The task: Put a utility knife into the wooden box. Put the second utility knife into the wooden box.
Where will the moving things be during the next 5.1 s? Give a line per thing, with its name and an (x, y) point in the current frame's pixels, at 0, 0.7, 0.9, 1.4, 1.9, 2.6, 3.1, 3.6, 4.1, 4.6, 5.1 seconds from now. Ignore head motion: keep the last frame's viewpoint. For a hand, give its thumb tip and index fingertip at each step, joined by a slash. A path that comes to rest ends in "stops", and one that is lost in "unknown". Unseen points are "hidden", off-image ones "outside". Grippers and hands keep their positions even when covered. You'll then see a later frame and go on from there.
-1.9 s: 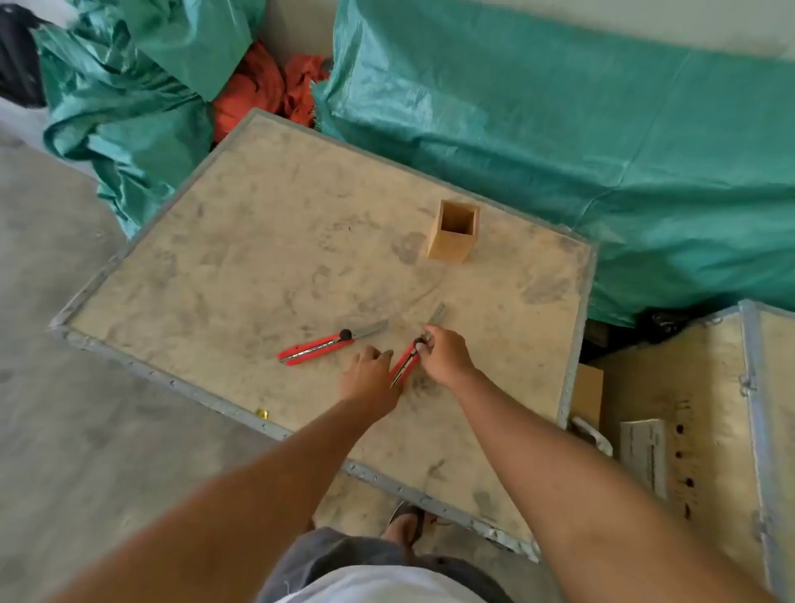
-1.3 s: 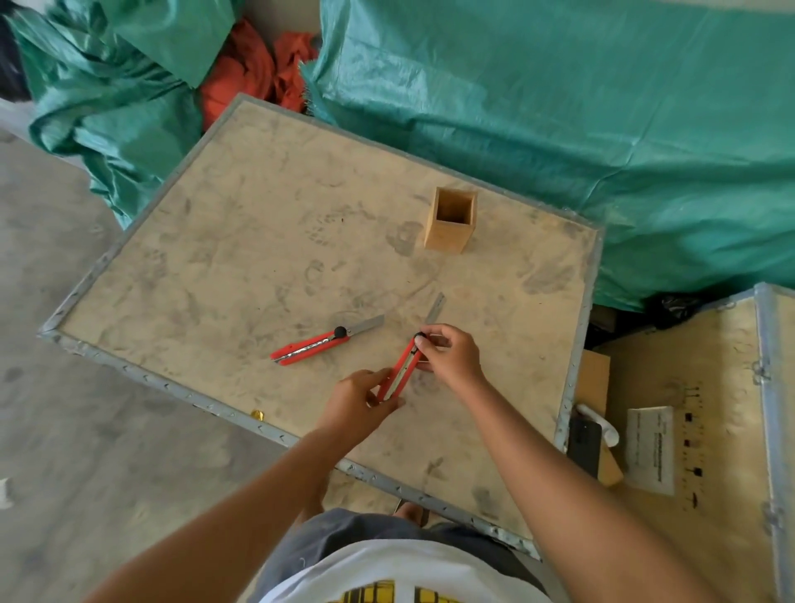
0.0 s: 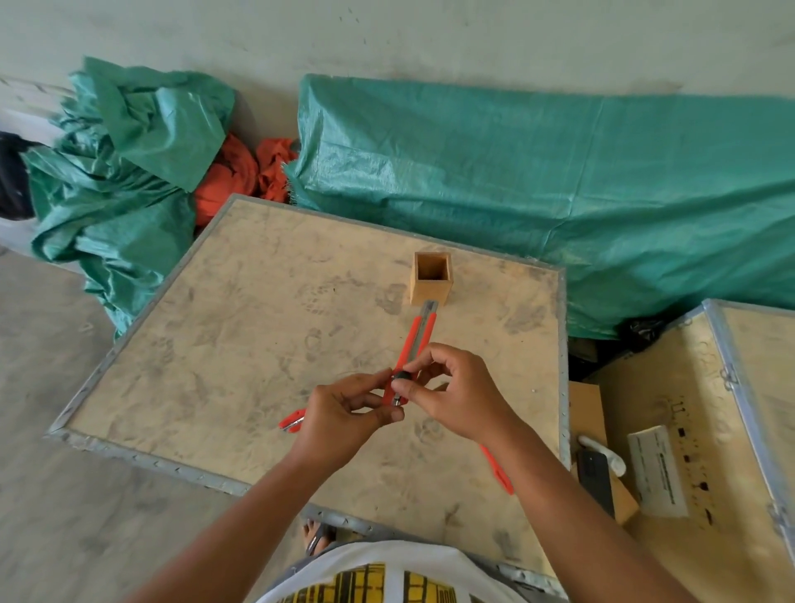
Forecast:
red utility knife: (409, 354) (452, 300) (457, 253) (448, 253) (444, 260) stops
red utility knife: (294, 420) (294, 420) (294, 420) (294, 420) (294, 420) (313, 405) (313, 409) (366, 360) (415, 321) (440, 308) (456, 298)
left hand: (400, 415)/(393, 371) (438, 353)/(437, 314) (440, 296)/(439, 268) (426, 276)/(418, 254) (417, 281)/(407, 265) (310, 436)/(309, 408) (307, 440)/(316, 413) (355, 407)/(358, 366) (405, 374)/(406, 334) (427, 365)/(427, 321) (441, 354)/(443, 313)
right hand: (397, 382)/(406, 374) (458, 303)/(455, 286) (461, 259)/(460, 241) (453, 256)/(447, 246) (444, 282)/(441, 270) (332, 403)/(341, 389) (341, 388)/(346, 384) (387, 333)/(390, 324) (411, 351)/(405, 333) (424, 337)/(437, 330) (451, 311)/(452, 306)

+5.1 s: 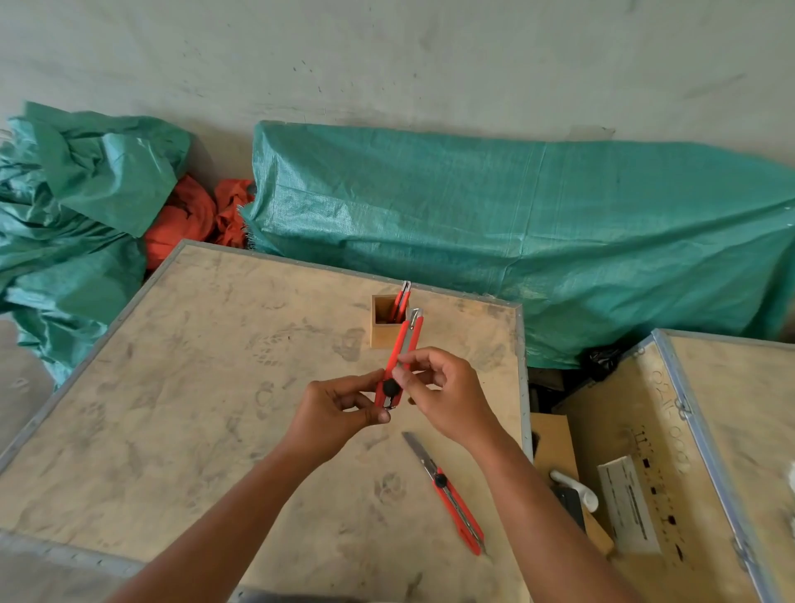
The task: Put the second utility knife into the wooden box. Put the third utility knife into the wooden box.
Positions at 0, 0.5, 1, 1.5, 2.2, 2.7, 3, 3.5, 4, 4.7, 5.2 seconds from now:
red utility knife: (400, 358) (411, 288) (397, 293) (388, 304) stops
red utility knife: (457, 511) (457, 511) (457, 511) (457, 511) (457, 511) (458, 511) (451, 499) (405, 450) (379, 398) (384, 361) (404, 362)
left hand: (388, 418)/(389, 373) (394, 330)/(390, 306) (382, 321)/(377, 302) (380, 324)/(372, 303) (442, 498)/(422, 473) (467, 535)/(455, 506) (445, 533)/(455, 488) (396, 485)/(397, 449) (356, 439)/(363, 415) (367, 405)/(373, 378) (384, 405)/(391, 381)
right hand: (397, 370)/(398, 364) (413, 299)/(411, 283) (403, 299)/(397, 288) (411, 314)/(402, 304) (448, 452)/(438, 444) (448, 489)/(438, 477) (447, 475)/(440, 462) (418, 418)/(410, 401) (377, 423)/(370, 407) (378, 393)/(375, 376) (393, 389)/(408, 384)

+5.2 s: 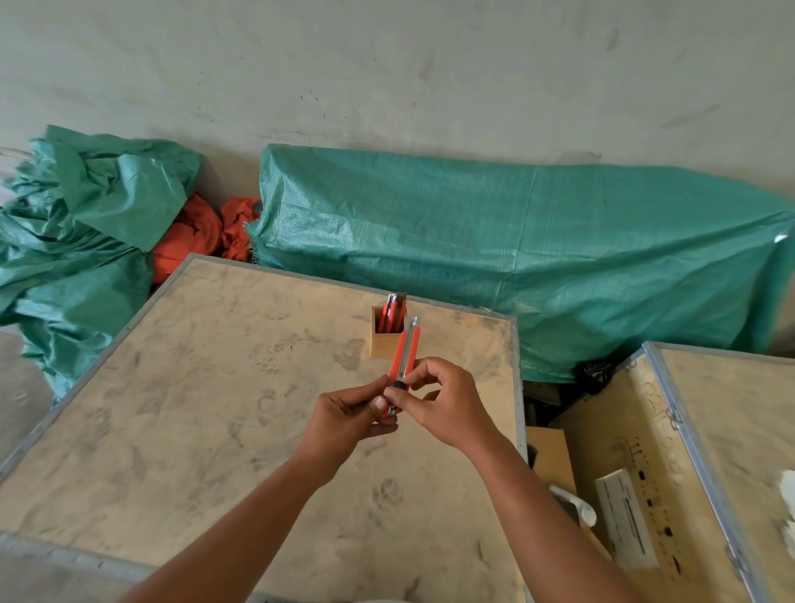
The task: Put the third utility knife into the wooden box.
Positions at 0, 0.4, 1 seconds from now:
red utility knife: (402, 364) (412, 326) (404, 301)
left hand: (384, 404)/(390, 382) (388, 357)/(394, 343) (392, 330)/(383, 309)
right hand: (392, 388)/(406, 384) (417, 337)/(415, 319) (407, 312)/(401, 301)

